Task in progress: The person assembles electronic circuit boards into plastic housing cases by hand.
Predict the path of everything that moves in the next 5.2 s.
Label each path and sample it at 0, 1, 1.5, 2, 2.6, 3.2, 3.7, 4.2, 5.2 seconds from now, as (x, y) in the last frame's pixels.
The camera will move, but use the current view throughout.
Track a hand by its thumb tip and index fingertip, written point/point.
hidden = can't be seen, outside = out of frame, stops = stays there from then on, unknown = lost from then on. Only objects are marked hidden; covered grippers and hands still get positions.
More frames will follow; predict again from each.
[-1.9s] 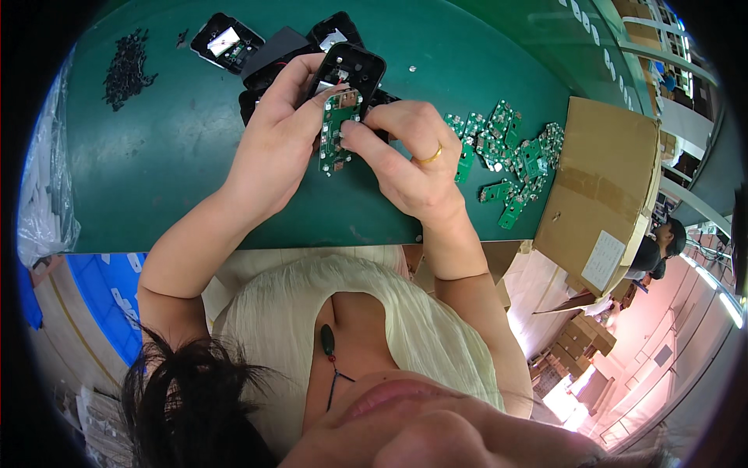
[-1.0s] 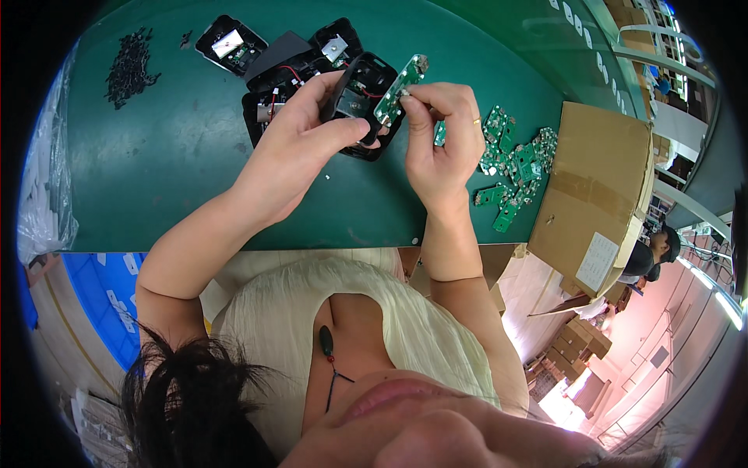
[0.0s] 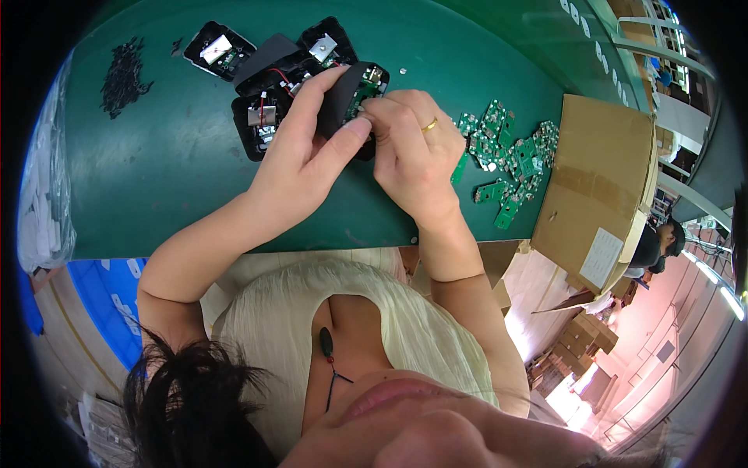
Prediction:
black plastic housing: (351, 98) (347, 92) outside outside outside outside outside outside hidden
black plastic housing: (326, 43) (326, 43) (326, 43) (326, 43) (326, 43) (326, 43) (326, 43) (326, 43) (361, 30)
left hand: (362, 123)/(354, 72) (348, 95)/(356, 63) (342, 84)/outside outside outside outside outside outside (378, 3)/outside
right hand: (377, 120)/(374, 105) (360, 112)/(374, 51) (366, 12)/outside outside outside outside outside outside (375, 14)/(382, 1)

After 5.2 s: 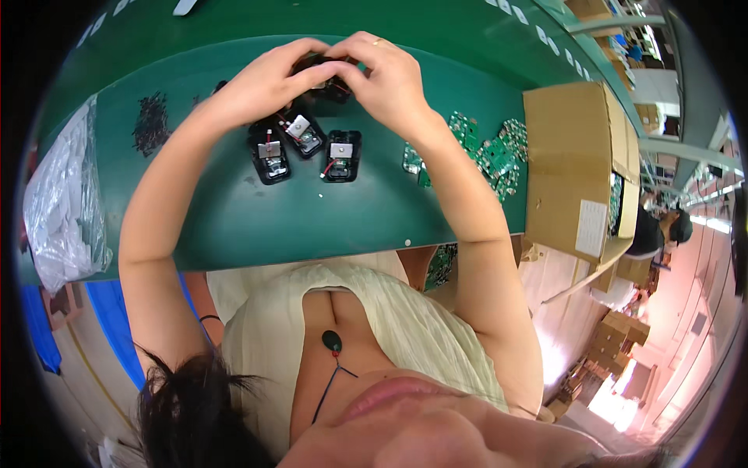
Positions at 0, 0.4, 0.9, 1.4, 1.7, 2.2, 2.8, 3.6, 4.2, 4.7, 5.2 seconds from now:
black plastic housing: (324, 77) (320, 85) (276, 84) (263, 99) (259, 103) (257, 106) (266, 121) (273, 132) (268, 130) (260, 132) (266, 126)
green circuit board: hidden hidden hidden (430, 94) (296, 103) (287, 108) (290, 111) (298, 116) (294, 114) (289, 111) (288, 107)
left hand: (333, 54)/(331, 41) (316, 82)/(315, 63) (274, 85)/(280, 79) (263, 91)/(271, 90) (261, 92)/(261, 86) (266, 94)/(265, 89) (276, 103)/(279, 92) (298, 123)/(290, 111) (289, 119)/(280, 103) (282, 123)/(267, 98) (280, 121)/(265, 94)
right hand: (335, 62)/(338, 51) (342, 99)/(365, 79) (449, 115)/(475, 109) (450, 96)/(446, 89) (321, 105)/(320, 85) (308, 111)/(310, 95) (306, 111)/(312, 99) (313, 109)/(313, 100) (309, 107)/(311, 98) (309, 119)/(314, 110) (305, 126)/(309, 120)

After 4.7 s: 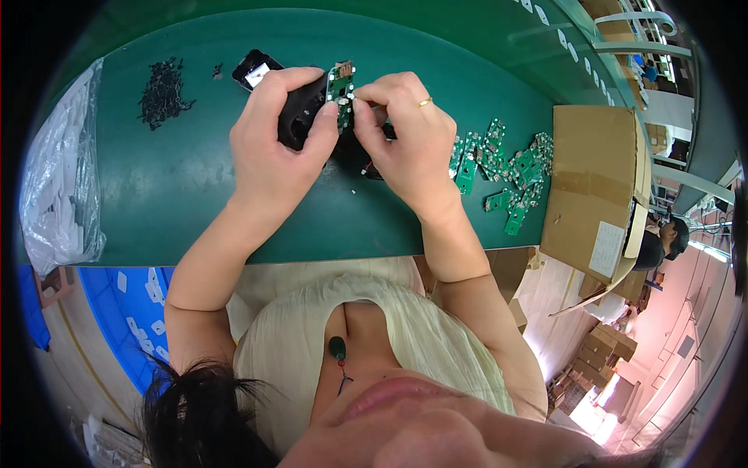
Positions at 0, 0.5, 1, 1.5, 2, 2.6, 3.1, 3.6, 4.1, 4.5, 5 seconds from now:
black plastic housing: (302, 113) (310, 107) (309, 112) (319, 112) (319, 110) (331, 114) (312, 101) (313, 94) (338, 99) (337, 90) (333, 106)
green circuit board: (340, 95) (340, 90) (339, 90) (347, 94) (348, 94) (356, 85) (320, 116) (329, 120) (350, 100) (352, 85) (332, 102)
left hand: (330, 106)/(318, 76) (328, 104)/(319, 70) (329, 108)/(321, 70) (330, 114)/(326, 78) (336, 117)/(328, 84) (324, 98)/(330, 72) (308, 91)/(318, 69) (316, 97)/(317, 67) (324, 94)/(329, 65) (338, 104)/(335, 63) (332, 106)/(331, 70)
right hand: (358, 107)/(369, 98) (351, 114)/(362, 108) (350, 110)/(364, 105) (356, 109)/(359, 113) (357, 114)/(356, 112) (353, 112)/(382, 68) (330, 154)/(347, 112) (348, 129)/(343, 112) (356, 110)/(366, 99) (357, 105)/(360, 93) (335, 123)/(346, 65)

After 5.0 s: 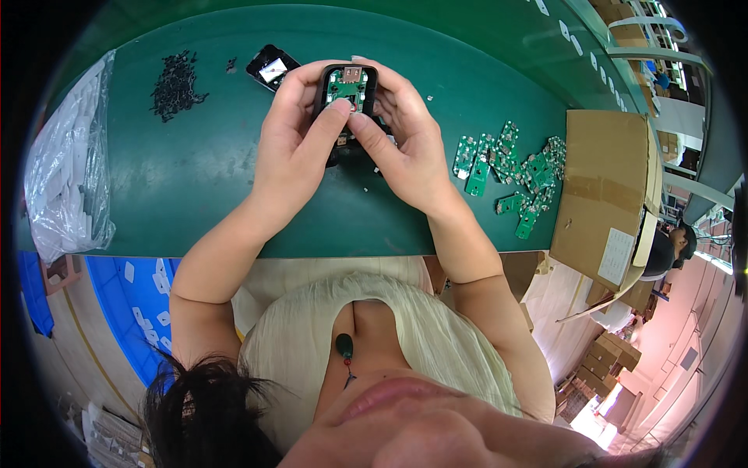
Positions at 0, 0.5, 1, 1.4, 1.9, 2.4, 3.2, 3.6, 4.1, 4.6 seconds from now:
black plastic housing: (347, 102) (351, 100) (513, 73) (508, 65) outside outside outside hidden hidden hidden
green circuit board: (346, 98) (351, 99) (513, 73) (508, 65) hidden hidden hidden hidden hidden hidden
left hand: (346, 102)/(345, 67) (349, 100)/(349, 66) outside outside outside outside outside outside outside (402, 128)/(393, 103)
right hand: (349, 120)/(360, 62) (361, 124)/(363, 60) (555, 81)/(517, 51) (531, 64)/(502, 50) outside outside outside (502, 19)/(489, 13) (416, 127)/(420, 112) (404, 118)/(418, 96)

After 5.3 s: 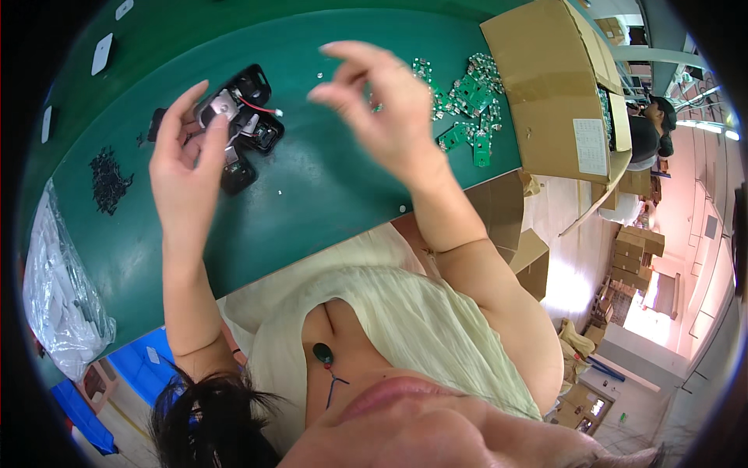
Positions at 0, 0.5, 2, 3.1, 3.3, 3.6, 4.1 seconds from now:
black plastic housing: (233, 102) (234, 107) (227, 101) (242, 94) (243, 97) (246, 120) (242, 127)
green circuit board: hidden (427, 61) (237, 107) (244, 96) (243, 96) (257, 107) (258, 114)
left hand: (219, 116)/(213, 85) (216, 101)/(231, 92) (208, 103)/(211, 92) (233, 106)/(228, 79) (233, 104)/(229, 83) (252, 113)/(243, 94) (255, 116)/(241, 99)
right hand: (327, 83)/(339, 58) (416, 69)/(425, 48) (261, 114)/(264, 106) (265, 106)/(274, 94) (272, 100)/(284, 75) (272, 105)/(273, 90) (276, 95)/(282, 74)

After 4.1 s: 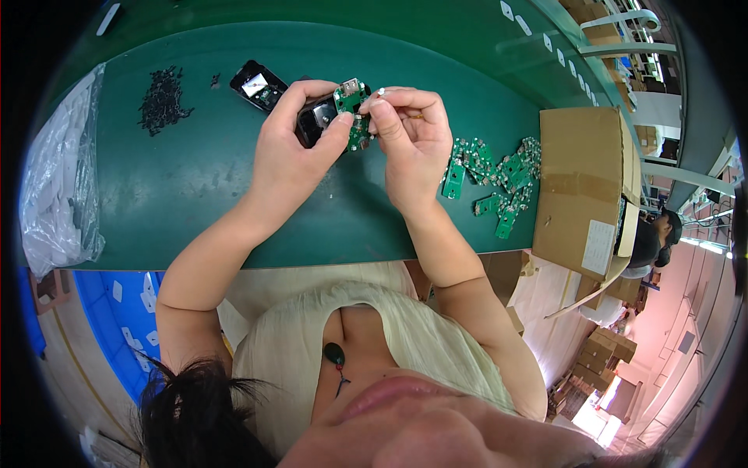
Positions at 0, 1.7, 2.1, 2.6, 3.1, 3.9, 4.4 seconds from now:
black plastic housing: (324, 118) (319, 116) (316, 109) (310, 112) (311, 114) (307, 103) (316, 104)
green circuit board: (353, 115) (350, 109) (350, 109) (342, 105) (343, 108) (335, 119) (338, 118)
left hand: (349, 116)/(341, 94) (344, 111)/(338, 82) (340, 107)/(332, 87) (339, 109)/(329, 81) (337, 113)/(329, 83) (329, 111)/(329, 96) (325, 112)/(322, 98)
right hand: (378, 107)/(390, 92) (365, 114)/(374, 105) (368, 118)/(378, 111) (352, 125)/(362, 118) (363, 116)/(369, 111) (357, 125)/(362, 117) (357, 124)/(360, 117)

